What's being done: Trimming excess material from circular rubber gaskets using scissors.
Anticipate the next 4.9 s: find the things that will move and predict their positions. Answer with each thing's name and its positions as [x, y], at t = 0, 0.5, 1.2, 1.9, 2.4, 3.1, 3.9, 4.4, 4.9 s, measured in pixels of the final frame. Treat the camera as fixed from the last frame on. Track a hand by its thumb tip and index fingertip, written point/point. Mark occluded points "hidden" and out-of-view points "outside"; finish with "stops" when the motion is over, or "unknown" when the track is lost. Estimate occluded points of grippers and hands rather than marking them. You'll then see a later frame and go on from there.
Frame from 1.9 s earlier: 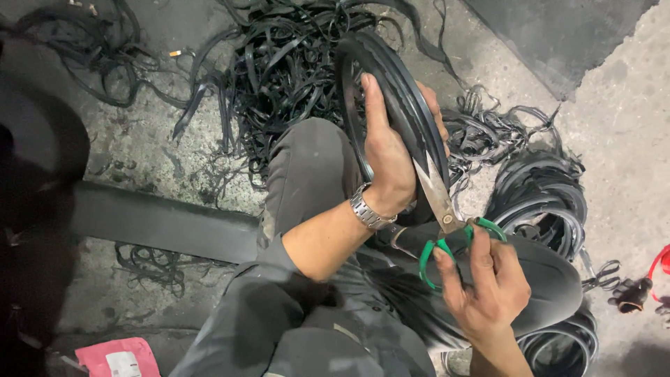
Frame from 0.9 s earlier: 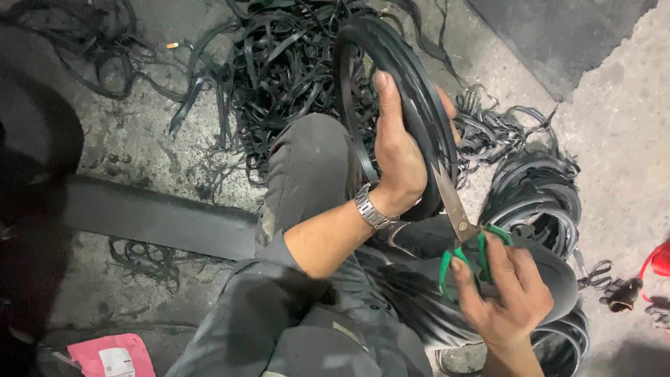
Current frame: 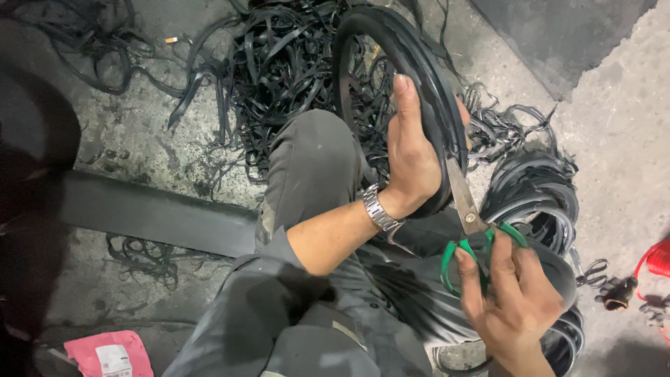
black rubber ring gasket: [402, 110] [405, 111] [429, 130] [439, 148] [437, 142] [401, 108] [400, 115] stops
green-handled scissors: [472, 222] [480, 218] [501, 207] [579, 144] [489, 226] [459, 248] [464, 232] [462, 229] [454, 224]
left hand: [390, 83]/[461, 118] [415, 91]/[471, 133] [446, 122]/[476, 151] [453, 144]/[483, 192] [445, 124]/[499, 151] [374, 63]/[435, 96] [382, 77]/[453, 103] [387, 77]/[450, 106] [378, 71]/[448, 99]
right hand: [463, 251]/[498, 229] [472, 246]/[507, 227] [507, 234]/[521, 210] [591, 165]/[563, 162] [444, 239]/[475, 222] [449, 268]/[481, 248] [456, 257]/[489, 238] [458, 257]/[487, 237] [442, 252]/[476, 227]

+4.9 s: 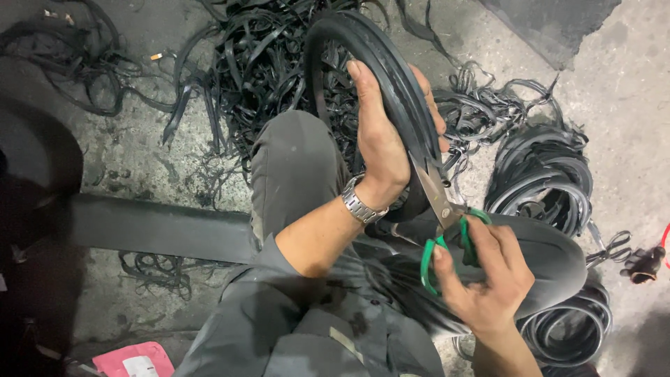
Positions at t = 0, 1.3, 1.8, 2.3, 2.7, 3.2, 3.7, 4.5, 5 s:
black rubber ring gasket: [377, 109] [385, 112] [391, 118] [390, 118] [389, 116] [387, 113] [386, 112] [388, 116] [393, 116]
green-handled scissors: [447, 216] [468, 213] [567, 184] [488, 255] [476, 227] [471, 211] [471, 207] [486, 213] [482, 209]
left hand: [347, 69]/[424, 89] [373, 77]/[444, 109] [384, 88]/[456, 112] [391, 92]/[460, 115] [385, 92]/[456, 114] [390, 97]/[462, 119] [385, 97]/[456, 113] [400, 104]/[458, 125] [413, 106]/[466, 135]
right hand: [437, 245]/[469, 217] [466, 252]/[490, 215] [555, 221]/[543, 201] [490, 279]/[510, 246] [473, 260]/[499, 235] [464, 239]/[499, 212] [462, 233]/[496, 206] [484, 239]/[512, 212] [477, 240]/[506, 215]

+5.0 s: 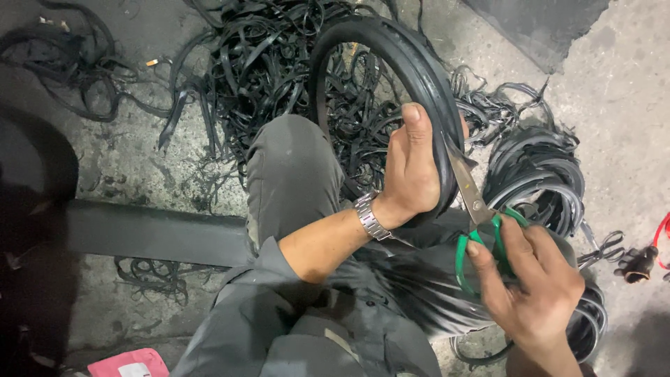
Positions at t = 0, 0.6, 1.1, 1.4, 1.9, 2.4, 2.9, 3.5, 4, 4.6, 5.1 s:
black rubber ring gasket: [387, 119] [398, 122] [437, 143] [465, 166] [440, 168] [438, 162] [441, 158] [418, 155] [394, 119] [382, 111] [371, 105]
green-handled scissors: [478, 209] [498, 202] [628, 90] [622, 85] [572, 157] [567, 131] [555, 157] [511, 182] [477, 197] [448, 217] [444, 209]
left hand: [406, 109]/[461, 136] [443, 127]/[457, 163] [478, 176]/[492, 204] [509, 234]/[504, 225] [491, 220]/[496, 237] [485, 213]/[485, 224] [483, 209]/[475, 205] [391, 89]/[461, 102] [346, 68]/[410, 87] [328, 61]/[402, 78] [318, 59]/[393, 75]
right hand: [475, 240]/[503, 215] [497, 235]/[529, 209] [621, 108]/[598, 108] [628, 85]/[609, 95] [557, 168]/[601, 179] [554, 159]/[589, 150] [501, 188]/[527, 170] [466, 201]/[486, 186] [458, 207]/[493, 183] [441, 232]/[475, 210] [437, 230]/[472, 202]

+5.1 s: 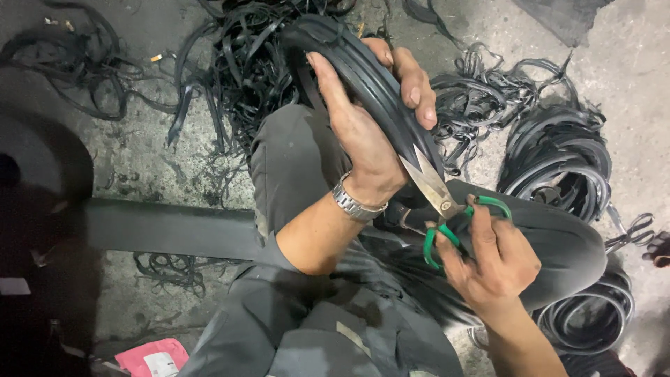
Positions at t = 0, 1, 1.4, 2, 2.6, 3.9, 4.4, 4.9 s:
green-handled scissors: [448, 207] [467, 216] [482, 228] [464, 214] [461, 204] [465, 203] [463, 201] [462, 195]
left hand: [310, 57]/[389, 71] [323, 57]/[401, 75] [324, 59]/[401, 75] [325, 59]/[402, 77] [325, 61]/[402, 75] [337, 66]/[413, 88] [338, 66]/[417, 88] [340, 71]/[422, 93]
right hand: [441, 229]/[478, 200] [462, 241]/[495, 213] [479, 250]/[510, 225] [462, 242]/[488, 213] [458, 228]/[484, 202] [463, 229]/[492, 203] [466, 226]/[492, 204] [466, 222]/[492, 202]

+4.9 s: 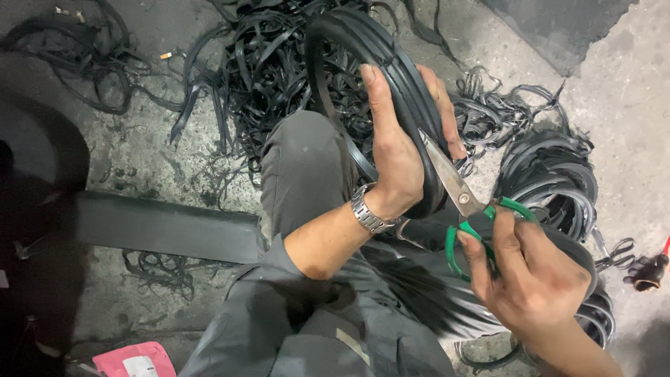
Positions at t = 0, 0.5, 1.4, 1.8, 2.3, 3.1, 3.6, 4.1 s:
black rubber ring gasket: [381, 109] [390, 108] [407, 107] [406, 110] [402, 101] [410, 112] [457, 113] hidden
green-handled scissors: [467, 202] [471, 182] [504, 202] [486, 202] [492, 203] [475, 175] [497, 107] hidden
left hand: [358, 76]/[435, 101] [385, 89]/[454, 120] [421, 126]/[487, 145] [424, 141]/[487, 151] [437, 148]/[480, 154] [471, 128]/[464, 146] [486, 107]/[449, 63] [462, 24]/[465, 9]
right hand: [470, 228]/[496, 210] [476, 210]/[505, 188] [500, 230]/[535, 204] [478, 233]/[519, 207] [494, 231]/[527, 209] [443, 202]/[479, 175] [490, 128]/[509, 111] outside

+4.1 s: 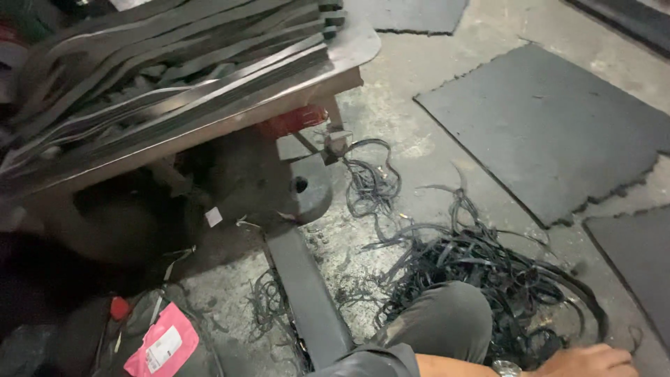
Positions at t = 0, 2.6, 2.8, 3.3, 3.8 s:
black rubber ring gasket: hidden [586, 363] [587, 376] outside outside
left hand: outside [621, 319]/[641, 320] [635, 373]/[659, 370] outside [541, 334]/outside
right hand: [597, 358]/[614, 367] outside outside outside outside

